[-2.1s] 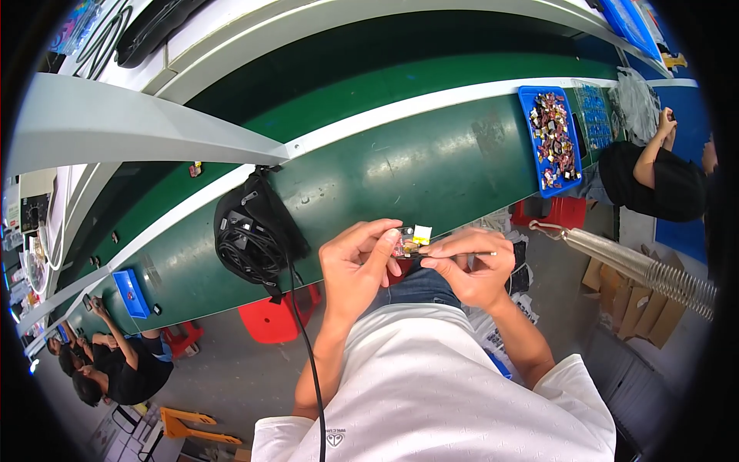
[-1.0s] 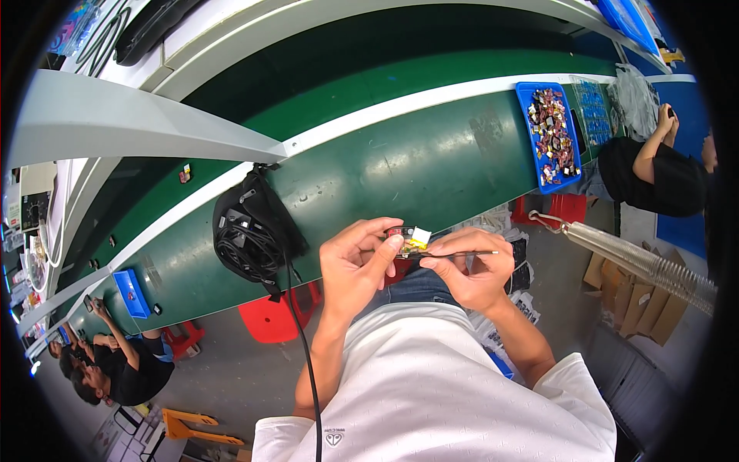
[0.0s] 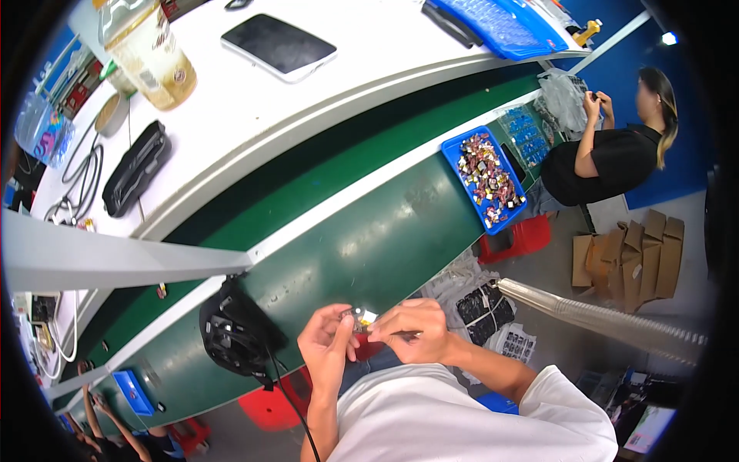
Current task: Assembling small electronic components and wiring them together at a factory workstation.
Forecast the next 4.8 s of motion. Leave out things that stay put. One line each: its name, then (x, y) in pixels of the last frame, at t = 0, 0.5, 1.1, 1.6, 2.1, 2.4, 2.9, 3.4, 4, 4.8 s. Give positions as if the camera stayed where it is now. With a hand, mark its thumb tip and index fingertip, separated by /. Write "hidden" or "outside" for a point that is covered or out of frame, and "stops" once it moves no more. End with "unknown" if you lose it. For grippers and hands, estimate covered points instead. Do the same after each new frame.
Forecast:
small circuit board assembly with battery and black casing: (360, 320) (359, 317) (365, 319) (360, 323) (362, 323) (361, 323) (359, 321) (363, 328) (366, 346) (367, 343)
black tweezers: (396, 334) (394, 330) (401, 327) (406, 326) (405, 324) (404, 326) (404, 323) (413, 341) (415, 358) (413, 352)
right hand: (379, 333)/(382, 335) (378, 328)/(381, 332) (380, 330)/(382, 332) (383, 337)/(395, 327) (381, 336)/(391, 324) (379, 338)/(389, 328) (382, 334)/(392, 325) (385, 340)/(395, 339) (388, 363)/(405, 355) (389, 356)/(398, 347)

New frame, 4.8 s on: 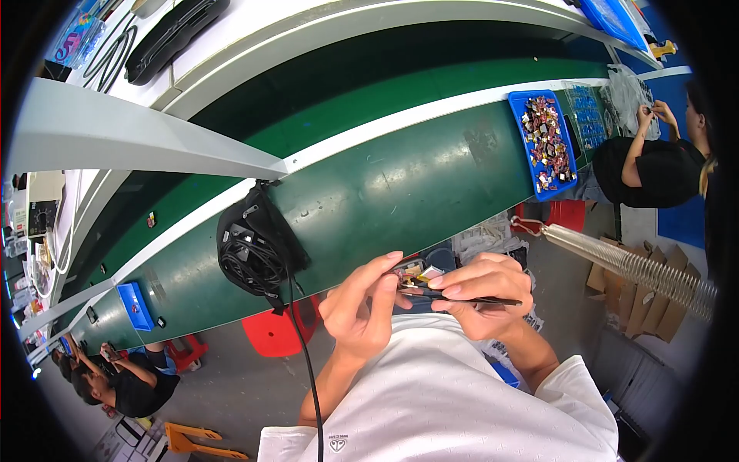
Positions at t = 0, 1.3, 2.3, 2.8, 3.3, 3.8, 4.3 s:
small circuit board assembly with battery and black casing: (415, 277) (408, 252) (406, 253) (410, 255) (410, 254) (410, 259) (408, 243)
black tweezers: (464, 299) (458, 248) (461, 252) (455, 254) (454, 254) (456, 243) (453, 238)
left hand: (391, 275)/(393, 256) (393, 259)/(394, 240) (381, 248)/(394, 240) (387, 251)/(397, 240) (389, 250)/(399, 240) (388, 248)/(401, 242) (398, 260)/(391, 251)
right hand: (433, 298)/(450, 289) (436, 255)/(444, 246) (439, 260)/(448, 249) (432, 262)/(440, 253) (430, 260)/(439, 255) (438, 249)/(442, 242) (443, 240)/(441, 241)

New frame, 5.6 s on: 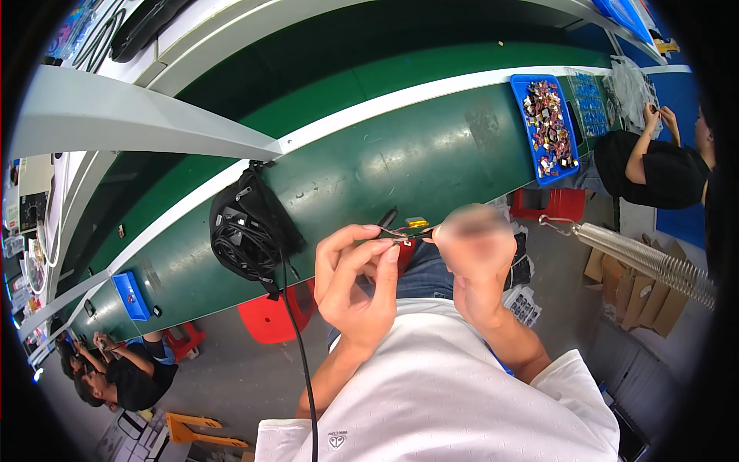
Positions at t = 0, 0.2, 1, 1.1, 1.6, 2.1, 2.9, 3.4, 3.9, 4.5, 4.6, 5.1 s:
black tweezers: (445, 232) (461, 230) (459, 224) (458, 223) (454, 223) (456, 225) (458, 227) (459, 227) (457, 226) (457, 248) stops
left hand: (391, 247)/(386, 241) (389, 248)/(385, 241) (389, 245)/(383, 238) (392, 244)/(381, 238) (391, 248)/(384, 236) (392, 250)/(390, 243) (384, 246)/(398, 246) (327, 233)/(344, 227) (374, 241)/(389, 219) (375, 241)/(381, 207) stops
right hand: (443, 232)/(448, 223) (442, 234)/(447, 223) (439, 226)/(444, 218) (440, 225)/(443, 218) (437, 229)/(440, 221) (437, 229)/(440, 219) (441, 232)/(443, 224) (441, 232)/(445, 224) (436, 231)/(442, 221) (429, 250)/(439, 242) stops

